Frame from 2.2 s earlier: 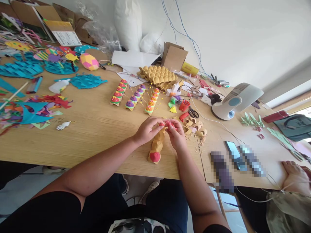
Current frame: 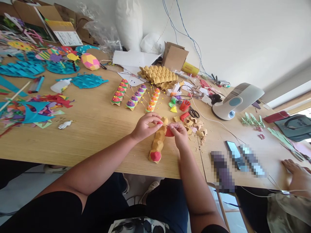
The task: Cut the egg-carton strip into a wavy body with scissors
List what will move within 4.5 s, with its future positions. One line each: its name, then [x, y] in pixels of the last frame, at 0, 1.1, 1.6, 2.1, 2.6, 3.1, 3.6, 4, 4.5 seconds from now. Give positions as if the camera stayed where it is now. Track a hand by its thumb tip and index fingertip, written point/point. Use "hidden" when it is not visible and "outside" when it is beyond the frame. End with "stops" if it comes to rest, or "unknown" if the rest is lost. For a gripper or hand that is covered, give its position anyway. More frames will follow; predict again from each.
left hand: [162, 124]/[161, 124] [166, 130]/[169, 129] [165, 132]/[160, 129] [167, 133]/[164, 130] [164, 128]/[163, 129] [166, 131]/[167, 123] [166, 131]/[166, 128] stops
right hand: [170, 125]/[169, 126] [168, 125]/[165, 134] [167, 127]/[165, 131] [165, 128]/[168, 130] [167, 128]/[166, 126] [170, 126]/[170, 128] [168, 127]/[167, 134] stops

